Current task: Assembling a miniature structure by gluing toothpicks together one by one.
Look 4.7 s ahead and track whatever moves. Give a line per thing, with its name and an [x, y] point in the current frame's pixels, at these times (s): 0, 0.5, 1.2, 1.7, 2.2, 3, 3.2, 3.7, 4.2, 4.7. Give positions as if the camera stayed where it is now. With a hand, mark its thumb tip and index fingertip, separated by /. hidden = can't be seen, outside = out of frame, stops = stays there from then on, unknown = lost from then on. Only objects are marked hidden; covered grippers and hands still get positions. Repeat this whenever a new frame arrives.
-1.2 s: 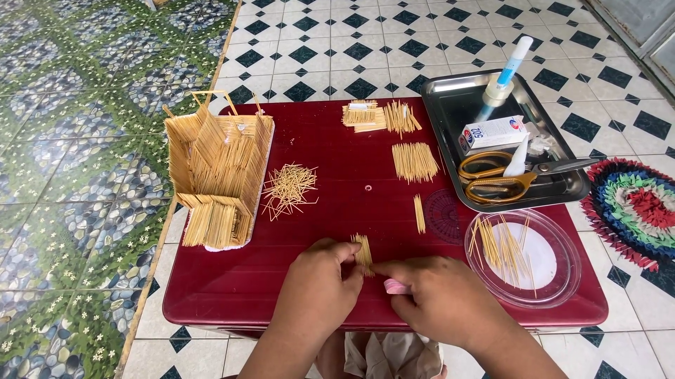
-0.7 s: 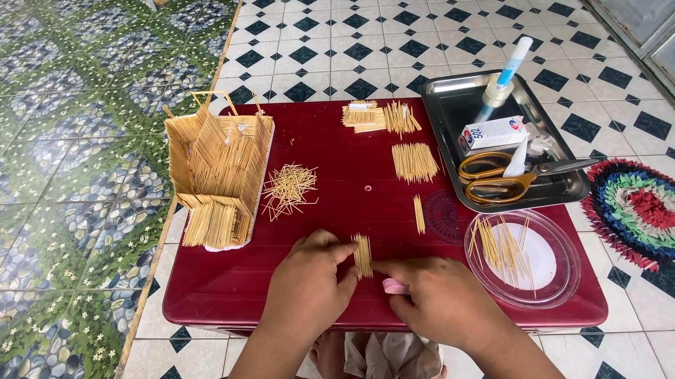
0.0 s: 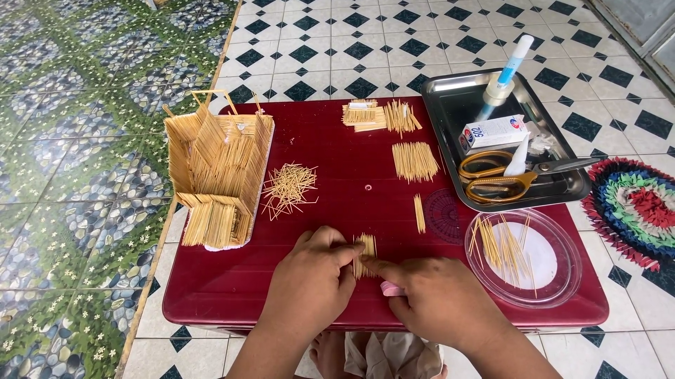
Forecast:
small pink stick-shaped tool: [392, 288] [397, 282] [415, 247] [394, 221] stops
thin bundle of toothpicks: [420, 214] [420, 214] [420, 214] [420, 214] [420, 214] [414, 209] [413, 206] [382, 189] [374, 158] [381, 152]
translucent purple protractor: [446, 216] [446, 216] [446, 216] [446, 216] [439, 206] [439, 254] [440, 265] [440, 291] hidden hidden
left hand: [357, 265]/[362, 249] [360, 262]/[362, 246] [358, 262]/[358, 235] [362, 264]/[362, 236] stops
right hand: [391, 290]/[361, 262] [395, 284]/[370, 255] [409, 260]/[420, 234] [392, 239]/[400, 228] [437, 244]/[435, 217] [422, 252]/[416, 212] [415, 252]/[413, 224] [391, 229]/[383, 206] [362, 188]/[377, 168] [352, 178]/[369, 163]

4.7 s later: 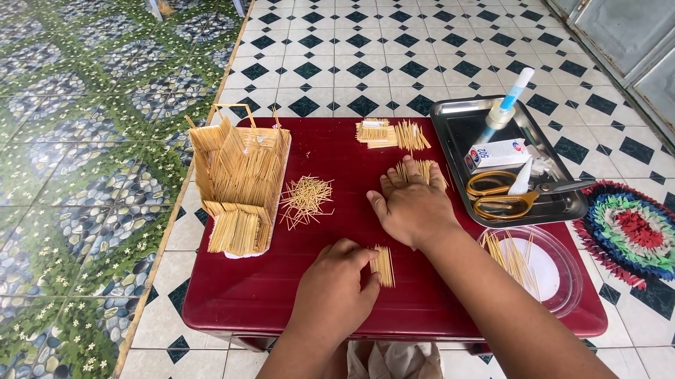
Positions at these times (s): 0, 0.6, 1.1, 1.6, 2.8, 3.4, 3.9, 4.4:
small pink stick-shaped tool: [405, 234] [405, 234] [405, 234] [405, 234] [410, 217] stops
translucent purple protractor: hidden hidden [445, 288] [417, 258] [427, 226] [437, 225] [449, 235] [449, 235]
left hand: [378, 276]/[379, 250] [378, 272]/[375, 249] [372, 268]/[364, 243] [364, 271]/[358, 242] [379, 278]/[379, 249] [386, 283]/[349, 230] [362, 266]/[339, 220] [349, 254]/[337, 212]
right hand: [369, 193]/[382, 179] [424, 297]/[444, 263] [465, 338]/[442, 294] [439, 269]/[434, 258] [447, 234]/[444, 226] [453, 234]/[452, 223] [441, 264]/[426, 232] [344, 346]/[334, 336]

